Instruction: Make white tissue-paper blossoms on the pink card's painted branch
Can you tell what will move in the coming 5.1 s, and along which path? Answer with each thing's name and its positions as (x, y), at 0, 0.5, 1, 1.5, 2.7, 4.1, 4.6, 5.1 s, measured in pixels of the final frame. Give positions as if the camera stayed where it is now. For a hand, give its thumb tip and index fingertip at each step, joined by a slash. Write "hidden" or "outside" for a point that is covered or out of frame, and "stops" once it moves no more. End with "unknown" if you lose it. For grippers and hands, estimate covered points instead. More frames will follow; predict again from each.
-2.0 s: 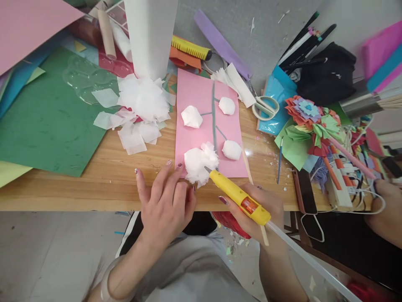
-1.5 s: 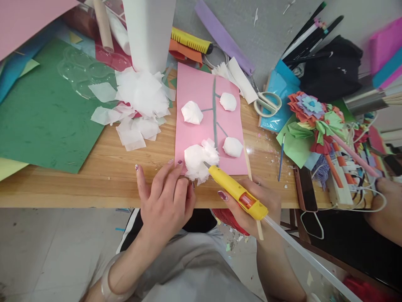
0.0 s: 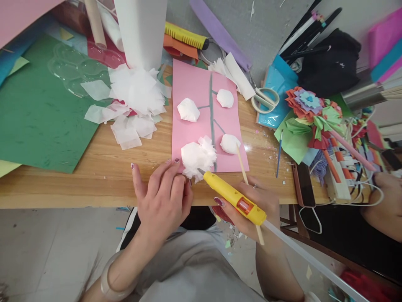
wooden stick: (247, 188) (249, 183) (245, 186) (248, 187) (253, 188) (257, 185) (304, 176) (315, 183)
yellow hot glue gun: (236, 199) (238, 194) (235, 195) (239, 195) (245, 198) (255, 196) (321, 175) (313, 168)
pink card with painted branch: (208, 118) (209, 118) (210, 119) (210, 118) (211, 118) (214, 120) (224, 121) (250, 136)
left hand: (185, 183)/(187, 186) (184, 182)/(186, 189) (185, 183)/(187, 189) (184, 182)/(186, 189) (184, 183)/(187, 188) (184, 183)/(185, 191) (189, 188)/(189, 199) (222, 210)/(224, 219)
right hand: (219, 195)/(231, 205) (220, 192)/(232, 201) (217, 194)/(225, 199) (220, 193)/(229, 200) (220, 196)/(231, 201) (223, 192)/(226, 192) (286, 165)/(272, 167) (292, 169)/(287, 170)

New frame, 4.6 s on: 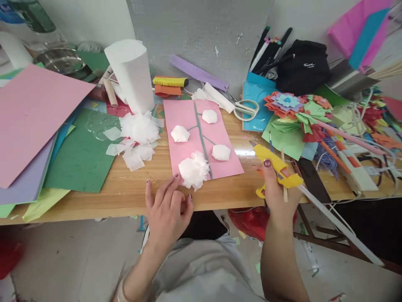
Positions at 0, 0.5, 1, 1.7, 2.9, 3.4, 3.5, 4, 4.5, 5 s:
wooden stick: (284, 172) (309, 177) (315, 219) (280, 180) (337, 196) (323, 202) (319, 203) (300, 211) (283, 209) (272, 211)
yellow hot glue gun: (275, 168) (289, 163) (284, 166) (253, 168) (285, 160) stops
pink card with painted branch: (201, 138) (213, 147) (206, 146) (206, 141) stops
small white tissue square: hidden hidden hidden hidden hidden hidden hidden (131, 163) (129, 162) (206, 188)
left hand: (186, 196)/(185, 205) (216, 212)/(217, 220) (214, 198)/(209, 177) (213, 196)/(209, 176) (214, 187)/(207, 168) (175, 182)/(178, 177) (144, 174)/(143, 170) (126, 165)/(123, 168) (126, 166)/(121, 169) (202, 186)/(192, 170)
right hand: (264, 164)/(259, 168) (280, 167)/(282, 169) (339, 256)/(289, 224) (265, 185)/(268, 186) (309, 186)/(318, 192) unknown

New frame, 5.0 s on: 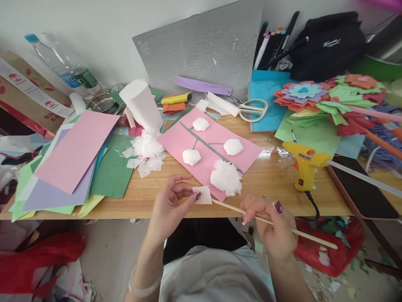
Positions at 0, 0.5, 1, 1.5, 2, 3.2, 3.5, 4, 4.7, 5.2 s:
wooden stick: (270, 222) (275, 217) (277, 213) (279, 220) (296, 226) (282, 187) (314, 208) (304, 206) (304, 204) (296, 204)
small white tissue square: (202, 195) (214, 194) (214, 191) (213, 199) (220, 192) (229, 167) (239, 173) (240, 174) (241, 174) (237, 175)
left hand: (197, 194)/(190, 179) (211, 194)/(210, 178) (212, 192)/(208, 175) (214, 198)/(215, 179) (220, 190)/(215, 169) (229, 168)/(233, 167) (239, 170)/(240, 155) (238, 168)/(248, 158) (240, 169)/(250, 165) (208, 172)/(216, 167)
right hand: (274, 204)/(246, 223) (282, 200)/(255, 220) (289, 197)/(262, 217) (287, 201)/(259, 222) (303, 207)/(270, 222) (276, 169)/(254, 182) (313, 185)/(279, 200) (292, 184)/(265, 197) (291, 179)/(263, 195) (281, 179)/(258, 194)

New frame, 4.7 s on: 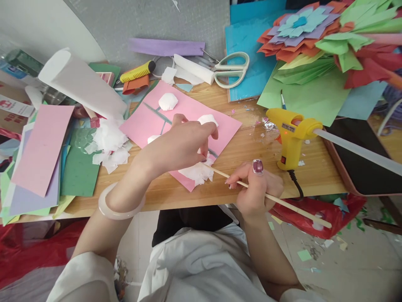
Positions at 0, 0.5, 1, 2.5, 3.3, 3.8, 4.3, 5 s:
wooden stick: (267, 195) (260, 195) (263, 191) (236, 212) (238, 225) (194, 259) (204, 245) (219, 228)
small white tissue square: hidden hidden hidden hidden (77, 164) (136, 212) (152, 209) (167, 194)
left hand: (204, 155)/(214, 149) (163, 165)/(176, 156) (155, 183)/(172, 173) (98, 165)/(102, 161) (78, 171)/(76, 161) (129, 218)/(129, 200) (145, 216)/(147, 186) (163, 198)/(161, 167)
right hand: (254, 166)/(226, 186) (245, 165)/(222, 184) (269, 164)/(237, 186) (234, 205)/(222, 201) (232, 214)/(221, 210) (197, 238)/(174, 245) (215, 229)/(190, 242) (233, 209)/(205, 222)

